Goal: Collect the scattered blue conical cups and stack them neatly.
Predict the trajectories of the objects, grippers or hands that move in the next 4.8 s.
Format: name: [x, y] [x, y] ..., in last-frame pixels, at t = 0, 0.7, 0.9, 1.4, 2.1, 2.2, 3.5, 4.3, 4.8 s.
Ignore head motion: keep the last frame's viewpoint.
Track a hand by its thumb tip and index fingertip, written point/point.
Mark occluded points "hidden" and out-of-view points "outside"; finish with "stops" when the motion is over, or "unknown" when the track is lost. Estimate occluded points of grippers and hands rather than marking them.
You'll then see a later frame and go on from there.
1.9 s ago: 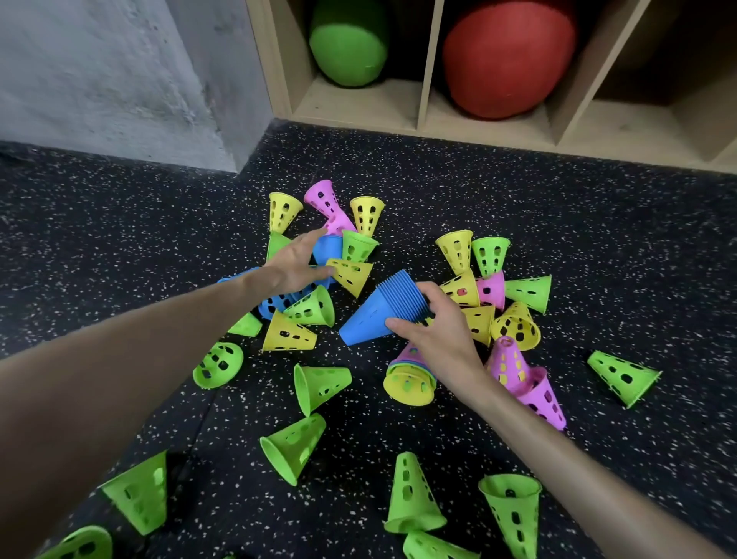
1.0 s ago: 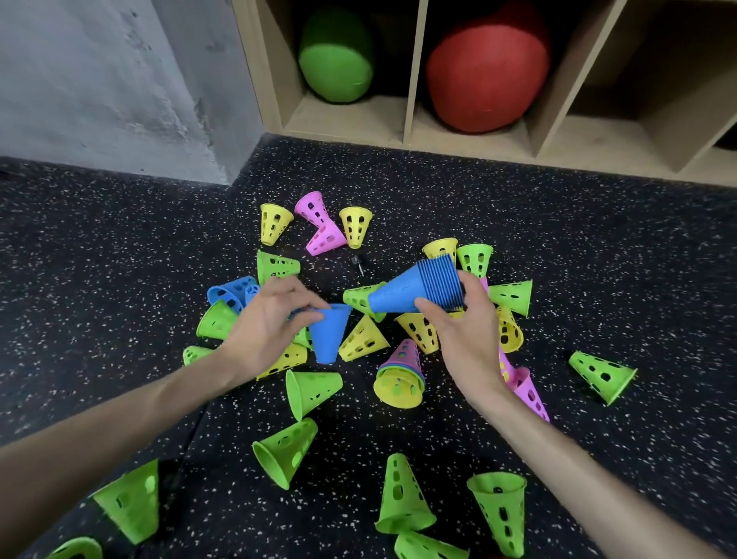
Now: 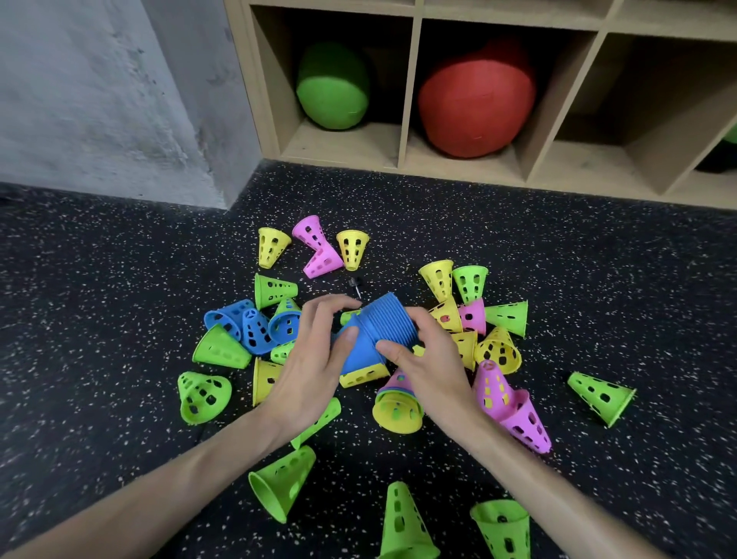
stack of blue cones: [378, 330] [383, 348] [385, 344] [386, 349] [416, 320] [412, 314] [372, 345] [398, 328] [387, 331]
blue perforated cone: [284, 326] [284, 326] [292, 320] [308, 315] [331, 351] [341, 358] hidden hidden hidden
blue perforated cone: [257, 331] [257, 331] [257, 331] [257, 331] [257, 331] [257, 331] [259, 329] [350, 337] [359, 335]
left hand: [351, 327]/[362, 306] [311, 322]/[310, 312] [309, 318]/[300, 302] [287, 317]/[292, 307] [327, 331]/[338, 328] [340, 335]/[351, 335] [263, 330]/[259, 303] [333, 339]/[325, 323] [337, 326]/[335, 319]
right hand: [380, 342]/[385, 323] [389, 357]/[401, 331] [392, 352]/[405, 327] [395, 357]/[406, 331] [420, 327]/[433, 310] [417, 321]/[431, 303] [377, 359]/[391, 321] [390, 337]/[406, 312] [388, 346]/[412, 317]

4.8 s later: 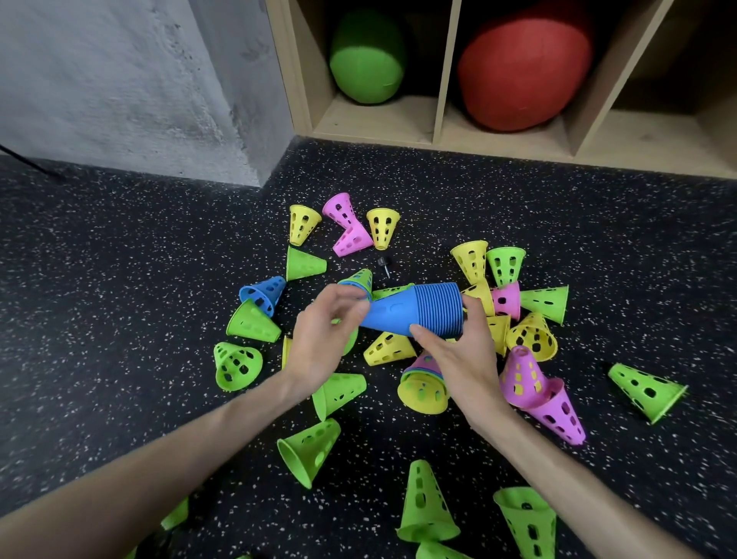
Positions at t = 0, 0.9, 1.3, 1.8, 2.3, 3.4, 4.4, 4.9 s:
stack of blue cones: [415, 311] [436, 311] [425, 300] [395, 324] [377, 320] [392, 318] [421, 316] [413, 324]
blue perforated cone: [352, 288] [344, 281] [331, 311] [357, 344] [352, 327] hidden hidden hidden
blue perforated cone: [263, 295] [263, 295] [263, 295] [263, 295] [263, 295] [264, 293] [342, 300] [356, 307]
green perforated cone: [360, 279] [370, 283] [316, 288] stops
left hand: [364, 304]/[362, 296] [352, 293]/[340, 281] [328, 293]/[336, 284] [348, 322]/[359, 327] [361, 309]/[369, 286] [269, 304]/[262, 283] [367, 311]/[342, 292] [388, 324]/[344, 277]
right hand: [415, 326]/[441, 298] [436, 323]/[465, 296] [423, 313]/[456, 286] [381, 339]/[405, 303] [363, 345]/[390, 302] [388, 334]/[417, 297] [415, 328]/[437, 310] [430, 320]/[427, 313]

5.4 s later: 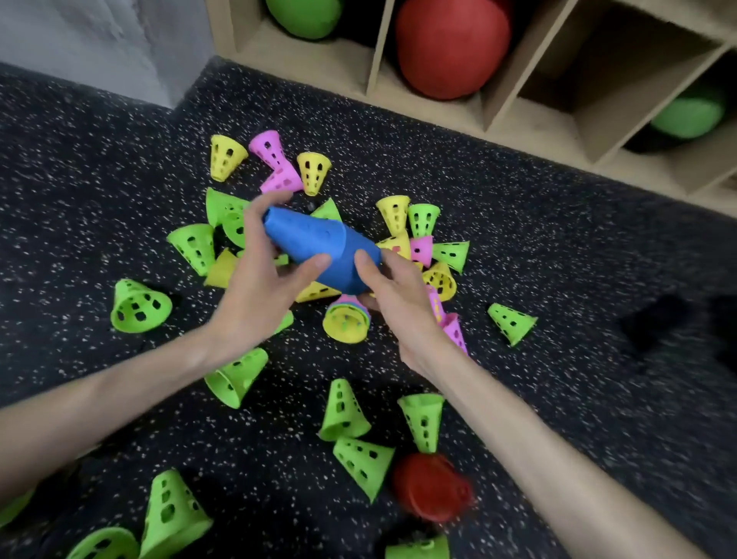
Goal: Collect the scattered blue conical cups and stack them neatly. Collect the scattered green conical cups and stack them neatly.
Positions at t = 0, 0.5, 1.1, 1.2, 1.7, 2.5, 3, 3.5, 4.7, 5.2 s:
stack of blue cones: [325, 247] [259, 305] [276, 492] [280, 515] [294, 543] outside outside [308, 546] stops
green cone, base of green stack: [418, 549] [418, 549] [418, 549] [418, 549] [418, 549] [418, 549] outside [404, 538] [361, 438] [379, 449]
left hand: [327, 256]/[293, 200] [228, 349]/[161, 238] [254, 541]/[275, 453] [266, 547]/[290, 469] outside/[320, 513] outside/[332, 524] outside/[340, 523] outside/[373, 531] [389, 475]/[372, 400] [416, 484]/[389, 400]
right hand: [358, 250]/[351, 255] [287, 339]/[290, 334] [297, 539]/[304, 495] [298, 558]/[298, 519] [311, 556]/[312, 528] outside outside outside/[445, 539] [464, 424]/[457, 400] [443, 412]/[437, 394]

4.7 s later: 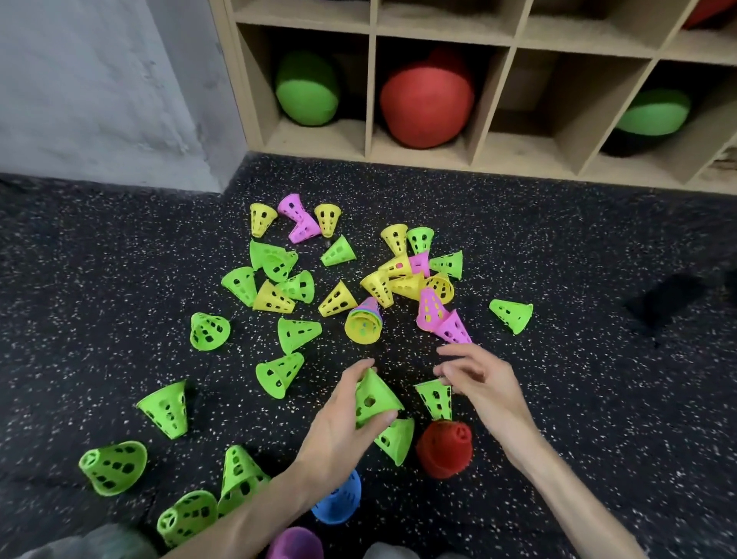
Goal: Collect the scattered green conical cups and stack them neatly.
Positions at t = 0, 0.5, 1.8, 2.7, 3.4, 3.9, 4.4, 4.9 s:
green cone, base of green stack: [374, 398] [391, 399] [394, 355] [411, 341] [420, 353] [417, 337] [408, 342] [395, 360]
green perforated cone: [435, 398] [435, 395] [402, 342] hidden hidden hidden hidden hidden
green perforated cone: [368, 394] [368, 394] [368, 394] [368, 394] [367, 394] [378, 347] [399, 351] hidden
left hand: [392, 411]/[373, 357] [412, 413]/[389, 359] [405, 362]/[377, 322] [386, 365]/[377, 351] [385, 387]/[364, 353] [383, 335]/[361, 325] [413, 358]/[390, 322] [407, 376]/[390, 335]
right hand: [445, 368]/[437, 349] [444, 379]/[436, 364] [419, 345]/[412, 334] [428, 356]/[417, 345] [436, 366]/[427, 355] [431, 352]/[422, 340] [434, 352]/[419, 336] [418, 357]/[408, 349]

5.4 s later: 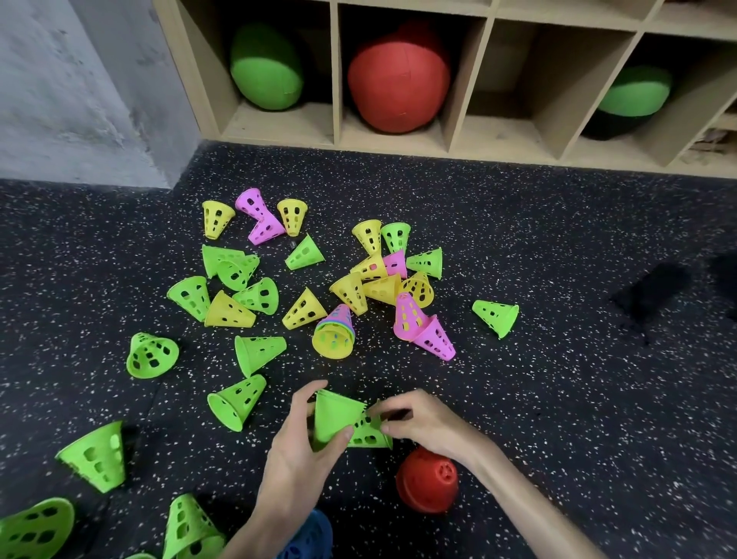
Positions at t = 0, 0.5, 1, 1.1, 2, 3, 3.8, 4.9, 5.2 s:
green cone, base of green stack: [335, 415] [348, 386] [375, 370] [382, 363] [406, 336] [385, 338] [382, 310] [376, 334] [377, 332]
green perforated cone: [370, 430] [390, 341] [410, 313] [415, 307] hidden hidden hidden hidden hidden
green perforated cone: [497, 317] [497, 317] [497, 317] [497, 317] [499, 307] [419, 305] hidden hidden hidden
left hand: [351, 431]/[329, 383] [362, 402]/[347, 352] [386, 388]/[374, 332] [394, 382]/[378, 320] [413, 352]/[409, 307] [395, 351]/[377, 304] [388, 323]/[376, 281] [385, 338]/[361, 306] [386, 339]/[363, 303]
right hand: [376, 427]/[361, 413] [416, 358]/[407, 337] [409, 341]/[401, 330] [412, 340]/[402, 330] [471, 327]/[462, 306] [441, 304]/[440, 281] [409, 284]/[399, 278] [438, 263]/[425, 256] [430, 260]/[428, 237]

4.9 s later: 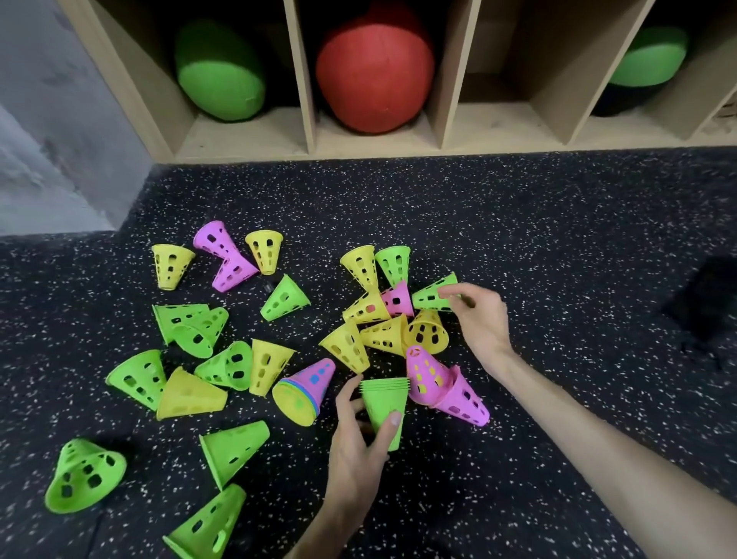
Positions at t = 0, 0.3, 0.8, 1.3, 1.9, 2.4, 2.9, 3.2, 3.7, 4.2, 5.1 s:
green cone, base of green stack: [386, 409] [386, 408] [358, 392] [346, 381] [382, 375] [371, 382] [362, 369] [324, 396] [321, 359] [285, 372] outside
green perforated cone: [436, 294] [429, 307] [383, 338] [352, 360] hidden hidden hidden hidden hidden hidden hidden
green perforated cone: [231, 451] [231, 451] [231, 451] [231, 451] [231, 451] [231, 451] [231, 451] [211, 453] [229, 380] [258, 384] hidden
left hand: [398, 413]/[361, 372] [398, 414]/[364, 370] [372, 406]/[335, 353] [348, 395]/[325, 350] [310, 404]/[279, 364] [308, 402]/[278, 367] [280, 419]/[249, 379] [236, 459]/[227, 408] [225, 359]/[217, 354] [257, 389]/[252, 377] outside
right hand: [453, 299]/[436, 292] [446, 306]/[442, 277] [402, 325]/[386, 310] [356, 384]/[342, 348] [391, 374]/[386, 338] [383, 381]/[378, 345] [374, 369]/[369, 331] [339, 392]/[332, 356] [334, 357]/[336, 319] [298, 395]/[305, 341] outside

